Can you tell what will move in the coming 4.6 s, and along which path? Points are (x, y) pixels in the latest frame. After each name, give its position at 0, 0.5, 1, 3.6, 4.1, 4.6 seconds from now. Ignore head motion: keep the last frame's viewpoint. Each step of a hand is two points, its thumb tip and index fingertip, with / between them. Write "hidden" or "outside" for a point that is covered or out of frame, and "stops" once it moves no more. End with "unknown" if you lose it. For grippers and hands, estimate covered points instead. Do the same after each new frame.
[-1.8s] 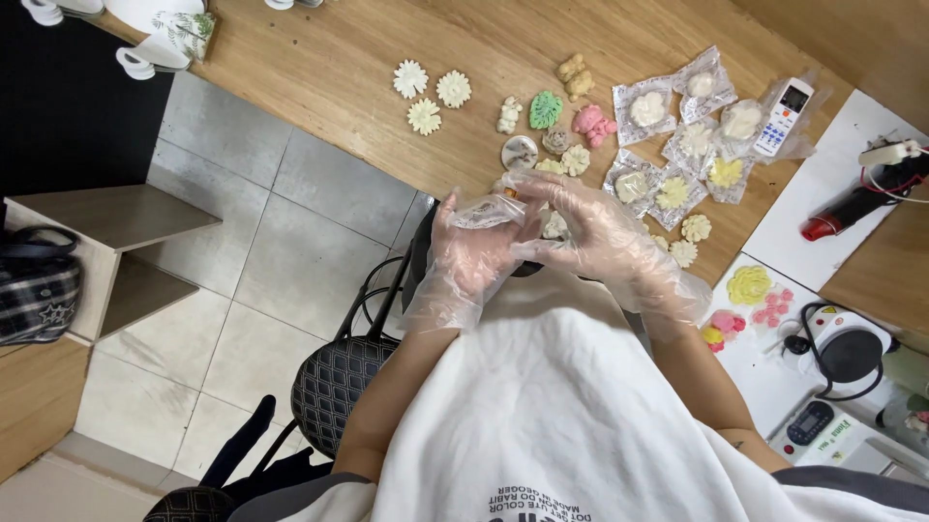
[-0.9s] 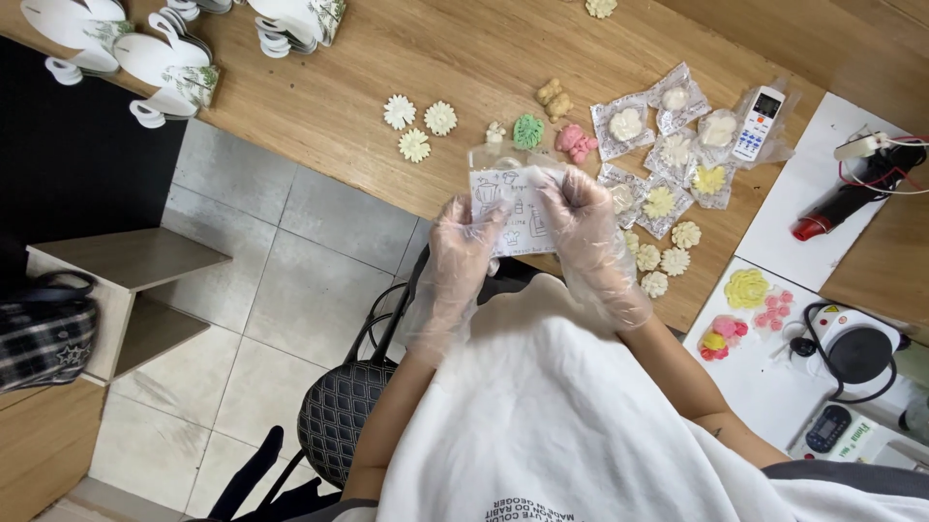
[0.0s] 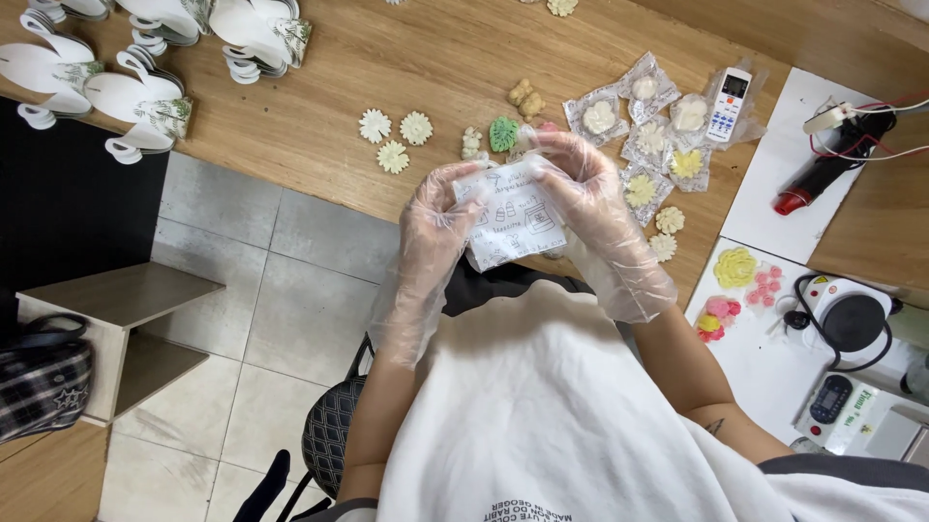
clear plastic bag with printed paper: (508, 213) (509, 239) (489, 250) hidden hidden hidden
left hand: (484, 199)/(477, 169) (466, 235)/(464, 221) (452, 236)/(467, 220) unknown
right hand: (533, 171)/(535, 146) (551, 177)/(541, 184) (533, 234)/(511, 198) unknown

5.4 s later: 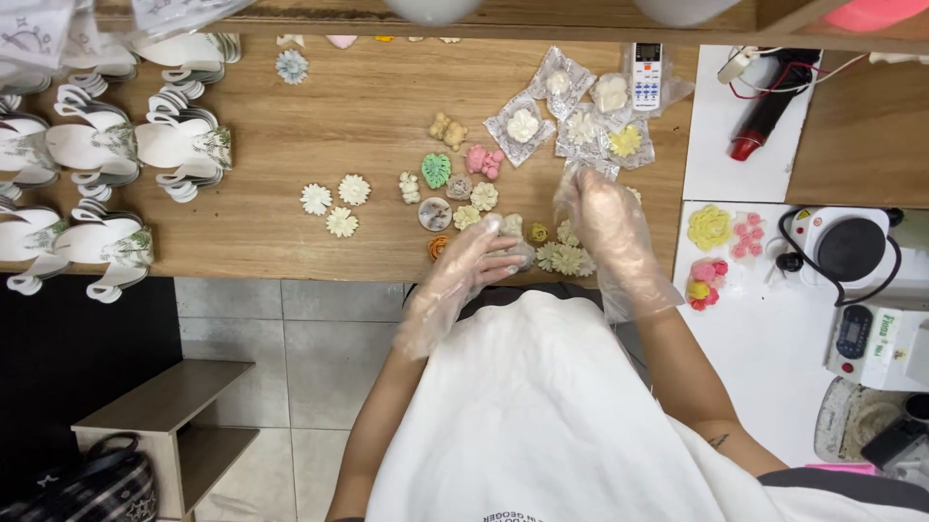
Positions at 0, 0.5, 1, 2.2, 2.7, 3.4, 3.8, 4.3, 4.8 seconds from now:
clear plastic bag with printed paper: (576, 186) (484, 187) (505, 229) (478, 243) (459, 267) (454, 254) stops
white flower-shaped wax piece: hidden hidden (515, 236) hidden hidden (453, 258) (450, 248) stops
left hand: (491, 224)/(504, 224) (483, 215)/(477, 176) (511, 247)/(514, 196) (479, 277)/(473, 243) (452, 298)/(450, 275) (460, 288)/(445, 260) (459, 282)/(440, 254) (465, 287)/(439, 260) (460, 286)/(430, 258)
right hand: (571, 188)/(578, 190) (517, 248)/(524, 228) (568, 181)/(558, 163) (498, 278)/(498, 259) (473, 294)/(471, 275) (483, 287)/(479, 264) (477, 288)/(478, 269) (478, 288)/(477, 274) (480, 284)/(491, 281)

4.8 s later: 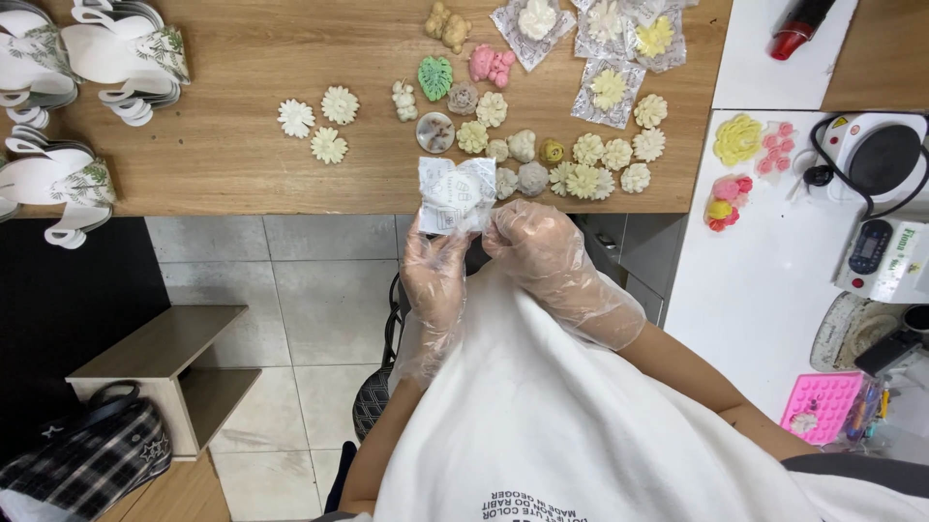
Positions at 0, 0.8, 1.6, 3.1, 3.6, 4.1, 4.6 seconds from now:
clear plastic bag with printed paper: (456, 196) (466, 193) (472, 195) (479, 171) (495, 153) (502, 134) (453, 117)
white flower-shaped wax piece: (456, 193) hidden (458, 194) hidden (477, 172) (494, 128) (434, 138)
left hand: (467, 236)/(432, 204) (458, 222)/(449, 182) (462, 211)/(462, 171) (486, 187)/(474, 148) (488, 178)/(490, 128) (439, 110)/(526, 69) (362, 149)/(383, 40)
right hand: (491, 235)/(503, 231) (498, 220)/(498, 207) (526, 180)/(530, 165) (532, 161)/(537, 147) (584, 112)/(582, 118) (537, 230)/(520, 215) (521, 208)/(514, 177)

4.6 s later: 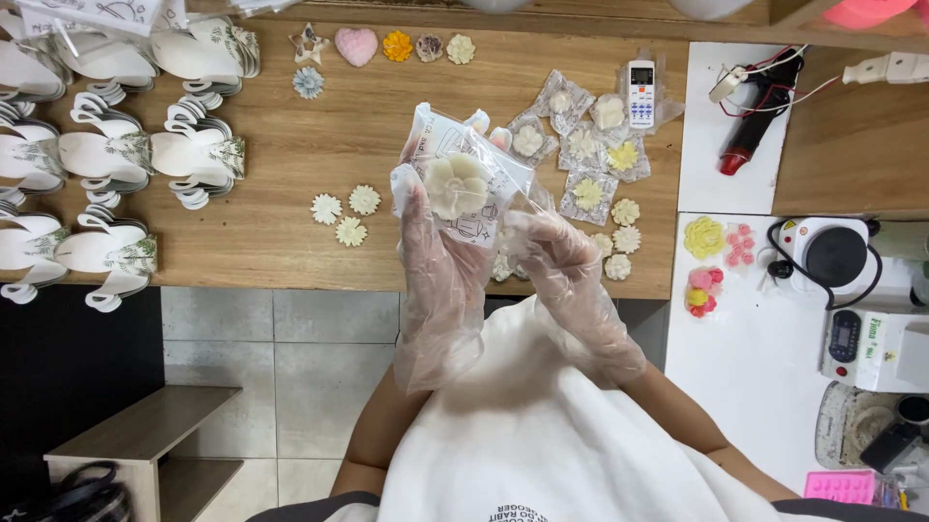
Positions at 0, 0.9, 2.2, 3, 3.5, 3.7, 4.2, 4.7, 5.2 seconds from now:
clear plastic bag with printed paper: (467, 177) (462, 199) (353, 234) (359, 231) (366, 235) (369, 237) (405, 249) (477, 243) (488, 256)
white flower-shaped wax piece: (456, 186) (495, 213) (504, 267) (514, 239) (523, 195) (517, 196) (524, 199) stops
left hand: (409, 185)/(424, 124) (405, 214)/(396, 137) (298, 247)/(311, 207) (313, 241)/(325, 204) (318, 240)/(332, 205) (320, 241)/(334, 206) (363, 246)/(386, 219) (444, 246)/(470, 235) (473, 228)/(466, 199)
right hand: (515, 252)/(510, 228) (490, 253)/(492, 190) (496, 338)/(474, 268) (491, 298)/(488, 237) (507, 220)/(516, 182) (506, 221)/(511, 182) (525, 210)/(540, 176) (502, 226)/(502, 217) (495, 198)/(489, 196)

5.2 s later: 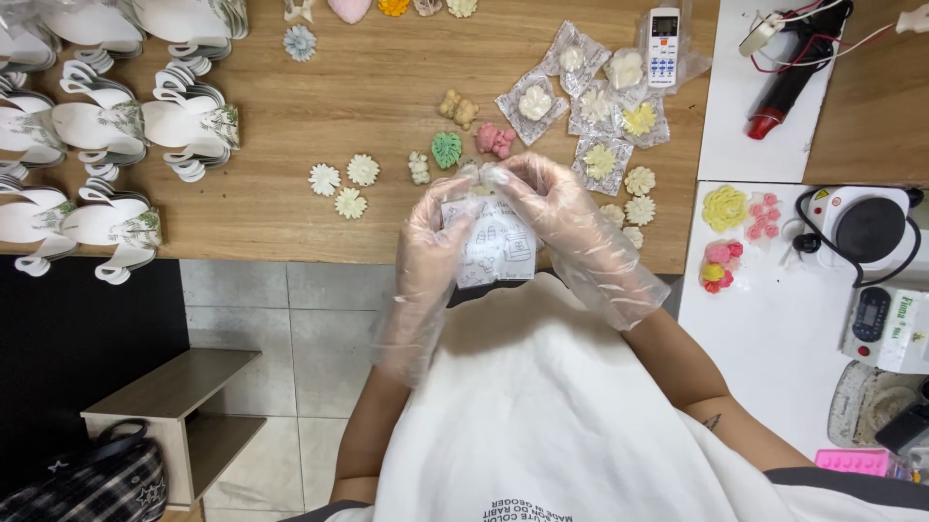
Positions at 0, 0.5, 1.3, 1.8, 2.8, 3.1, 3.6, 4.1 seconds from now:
clear plastic bag with printed paper: (491, 239) (481, 204) (482, 218) (472, 234) outside outside hidden hidden
left hand: (476, 210)/(468, 178) (457, 180)/(431, 143) (437, 201)/(437, 199) (445, 215)/(448, 165) outside outside unknown
right hand: (498, 178)/(492, 176) (502, 178)/(497, 184) (533, 142)/(521, 150) (535, 214)/(515, 191) outside outside outside (803, 79)/(813, 70)

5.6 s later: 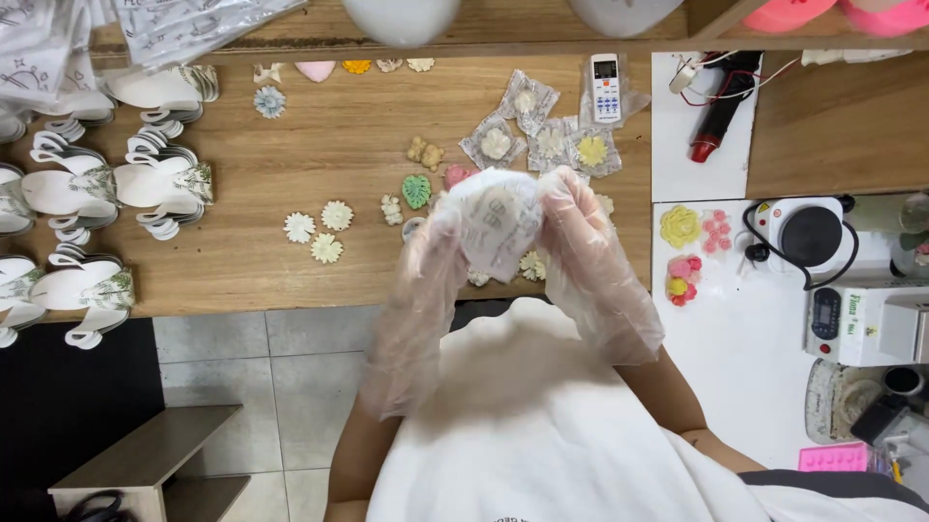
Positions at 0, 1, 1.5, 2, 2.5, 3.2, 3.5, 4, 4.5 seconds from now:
clear plastic bag with printed paper: (496, 222) (460, 206) (480, 225) (486, 225) (475, 218) (438, 189) (430, 180) (440, 178) (448, 179)
white flower-shaped wax piece: (496, 215) hidden hidden hidden hidden (421, 185) (411, 178) (434, 194) (446, 197)
left hand: (468, 224)/(490, 192) (469, 245)/(433, 202) (485, 261)/(469, 213) (493, 260)/(482, 217) (459, 233)/(437, 185) (379, 170)/(417, 121) (376, 172)/(379, 111) (383, 169)/(408, 124) (405, 176)/(427, 149)
right hand: (554, 186)/(544, 193) (499, 233)/(492, 183) (505, 238)/(502, 189) (525, 205)/(530, 185) (514, 199)/(509, 195) (494, 214)/(503, 200) (483, 228)/(475, 208) (435, 221)/(444, 163) (444, 221)/(445, 160)

